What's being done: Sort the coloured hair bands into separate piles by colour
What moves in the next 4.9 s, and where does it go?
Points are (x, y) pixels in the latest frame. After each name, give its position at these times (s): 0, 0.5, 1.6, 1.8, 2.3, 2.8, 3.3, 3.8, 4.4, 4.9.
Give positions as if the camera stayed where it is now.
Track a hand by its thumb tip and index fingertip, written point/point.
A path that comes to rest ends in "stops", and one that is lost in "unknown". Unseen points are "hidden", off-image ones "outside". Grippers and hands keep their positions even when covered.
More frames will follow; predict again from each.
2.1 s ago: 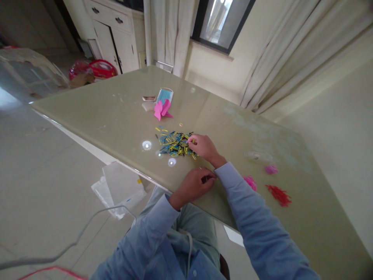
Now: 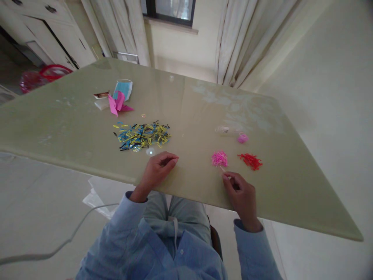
pink hair band: hidden hidden hidden hidden hidden (140, 130) (152, 150) (185, 160) (220, 158) hidden
left hand: (177, 159)/(177, 160) (162, 153)/(165, 153) (145, 129)/(148, 130) (144, 128)/(146, 130) (145, 125)/(147, 128) (140, 131)/(144, 132) (148, 151)/(153, 155) (186, 161)/(187, 165) (220, 159)/(219, 162) (186, 155)/(187, 155)

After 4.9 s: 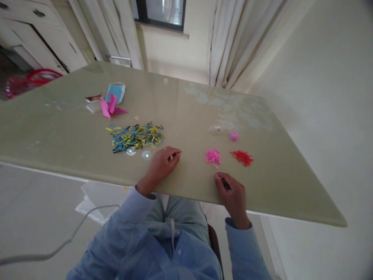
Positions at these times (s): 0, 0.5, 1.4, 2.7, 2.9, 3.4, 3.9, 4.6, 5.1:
yellow hair band: hidden hidden hidden hidden hidden hidden (178, 137) (163, 149) (174, 159)
left hand: (179, 155)/(181, 155) (158, 155)/(161, 155) (153, 156)/(156, 158) (152, 154)/(155, 155) (152, 154)/(155, 155) (152, 153)/(154, 155) stops
right hand: (217, 176)/(214, 177) (191, 163)/(191, 166) (143, 134)/(140, 127) (188, 173)/(186, 169) (185, 171)/(183, 167) (174, 165)/(172, 158) (179, 137)/(177, 139) (163, 146)/(168, 145) (176, 157)/(180, 154)

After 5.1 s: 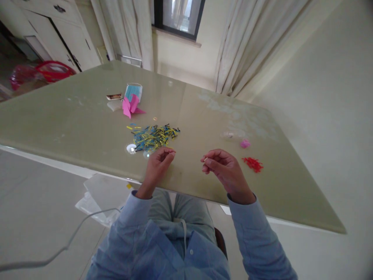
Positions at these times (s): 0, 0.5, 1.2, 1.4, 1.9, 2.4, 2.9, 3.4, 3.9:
yellow hair band: (203, 161) (244, 181) (254, 177) (255, 179) (254, 180) (251, 181) hidden hidden hidden
left hand: (176, 153)/(175, 154) (175, 155)/(173, 153) (183, 164)/(180, 163) (182, 164)/(179, 163) (183, 164)/(180, 163) stops
right hand: (207, 160)/(208, 157) (245, 180)/(244, 180) (252, 177)/(249, 177) (253, 180)/(250, 180) (252, 181)/(251, 182) (250, 181)/(251, 181) (248, 177)/(248, 173) (230, 166)/(232, 156) (230, 166)/(232, 157)

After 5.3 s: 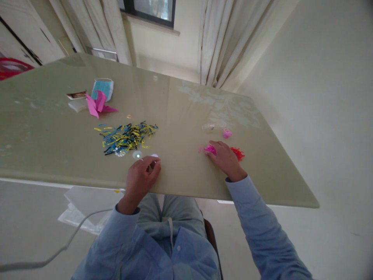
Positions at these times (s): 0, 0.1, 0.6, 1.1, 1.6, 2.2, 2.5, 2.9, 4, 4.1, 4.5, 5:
yellow hair band: (146, 147) (146, 147) (146, 147) (146, 147) (145, 145) (145, 143) (145, 142) (143, 140) (228, 163) (226, 165) (222, 166) (222, 166)
left hand: (158, 162)/(159, 162) (158, 162)/(159, 162) (158, 162)/(159, 162) (159, 162)/(159, 162) (146, 154)/(148, 155) (140, 148)/(142, 145) (144, 146)/(144, 150) (141, 141)/(142, 147) (227, 163)/(228, 165) (223, 164)/(226, 166) (220, 162)/(224, 164) (175, 161)/(177, 161)
right hand: (208, 151)/(208, 144) (208, 151)/(208, 145) (214, 156)/(214, 148) (196, 178)/(205, 192) (191, 178)/(200, 191) (190, 178)/(200, 190) (191, 177)/(201, 189) (191, 178)/(200, 190) (194, 177)/(193, 186) (193, 176)/(192, 185) (193, 178)/(192, 187) (194, 177)/(202, 190)

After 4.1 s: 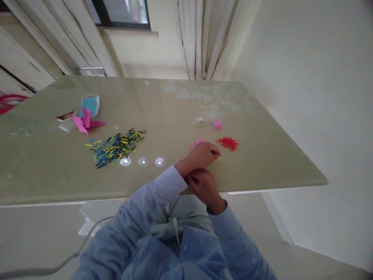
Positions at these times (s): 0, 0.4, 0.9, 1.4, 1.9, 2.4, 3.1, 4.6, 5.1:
yellow hair band: hidden hidden hidden hidden hidden (138, 150) (157, 153) (217, 161) (217, 161)
left hand: (216, 156)/(220, 157) (213, 155)/(218, 156) (165, 162)/(167, 161) (145, 171)/(149, 170) (141, 170)/(146, 169) (141, 170)/(145, 168) (141, 169)/(144, 168) (130, 165)/(132, 164) (108, 165)/(114, 162)
right hand: (187, 174)/(187, 183) (187, 176)/(187, 184) (185, 175)/(196, 186) (172, 170)/(180, 177) (142, 156)/(140, 153) (135, 148)/(137, 152) (153, 150)/(159, 153) (222, 167)/(223, 166) (220, 169)/(222, 168)

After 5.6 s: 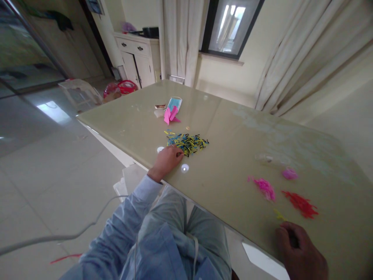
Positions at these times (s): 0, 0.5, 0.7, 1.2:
yellow hair band: (182, 154) (185, 151) (187, 153) (222, 167)
left hand: (181, 154)/(184, 156) (185, 152)/(184, 155) (187, 154)/(185, 160) (220, 169)/(216, 178)

